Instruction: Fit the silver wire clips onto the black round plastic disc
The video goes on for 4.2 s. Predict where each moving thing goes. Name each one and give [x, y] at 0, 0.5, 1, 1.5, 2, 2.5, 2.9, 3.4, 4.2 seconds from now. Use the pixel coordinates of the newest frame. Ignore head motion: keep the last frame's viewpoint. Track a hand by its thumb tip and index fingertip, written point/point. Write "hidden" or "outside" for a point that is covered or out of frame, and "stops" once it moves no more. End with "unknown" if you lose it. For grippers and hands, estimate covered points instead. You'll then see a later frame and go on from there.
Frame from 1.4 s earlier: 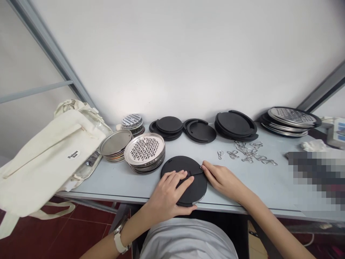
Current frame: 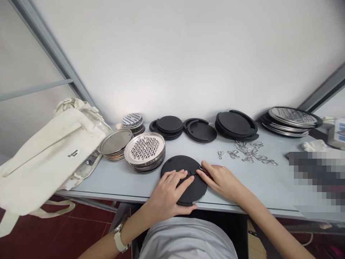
silver wire clip: [201, 168] [201, 166] [202, 166] [202, 166] [202, 166] [207, 160] [201, 166] [201, 168] [203, 169]
right hand: [200, 172]/[203, 173] [201, 169]/[204, 175] [202, 167]/[208, 175] [203, 167]/[204, 169] [204, 166]/[203, 167] [208, 161]/[205, 160] [203, 166]/[201, 168] [205, 175]/[201, 170] [203, 172]/[204, 172]

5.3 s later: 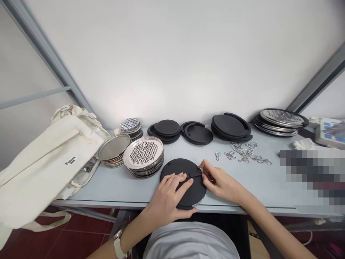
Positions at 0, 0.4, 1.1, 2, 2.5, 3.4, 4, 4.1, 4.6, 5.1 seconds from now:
left hand: [195, 211]/[193, 181] [195, 210]/[193, 180] [195, 211]/[193, 181] [195, 210]/[193, 180] [195, 210]/[193, 180] [201, 210]/[194, 183] [220, 211]/[198, 179] [220, 212]/[198, 179] stops
right hand: [202, 176]/[202, 175] [202, 176]/[203, 175] [203, 176]/[202, 174] [203, 174]/[196, 170] [204, 172]/[195, 170] [203, 170]/[192, 167] [203, 168]/[201, 170] [203, 167]/[201, 170] [203, 169]/[197, 168] [203, 174]/[199, 169]

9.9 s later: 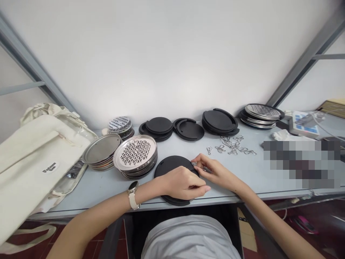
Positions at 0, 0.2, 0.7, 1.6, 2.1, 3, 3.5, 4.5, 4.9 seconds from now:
left hand: [207, 190]/[191, 195] [207, 186]/[189, 189] [196, 181]/[181, 188] [191, 202]/[182, 196] [189, 201]/[184, 204] [192, 203]/[184, 205] stops
right hand: [196, 167]/[194, 165] [196, 167]/[194, 165] [195, 167]/[194, 165] [196, 164]/[193, 164] [195, 164]/[192, 165] [199, 161]/[190, 160] [197, 164]/[188, 161] [195, 167]/[190, 165] [195, 167]/[191, 165]

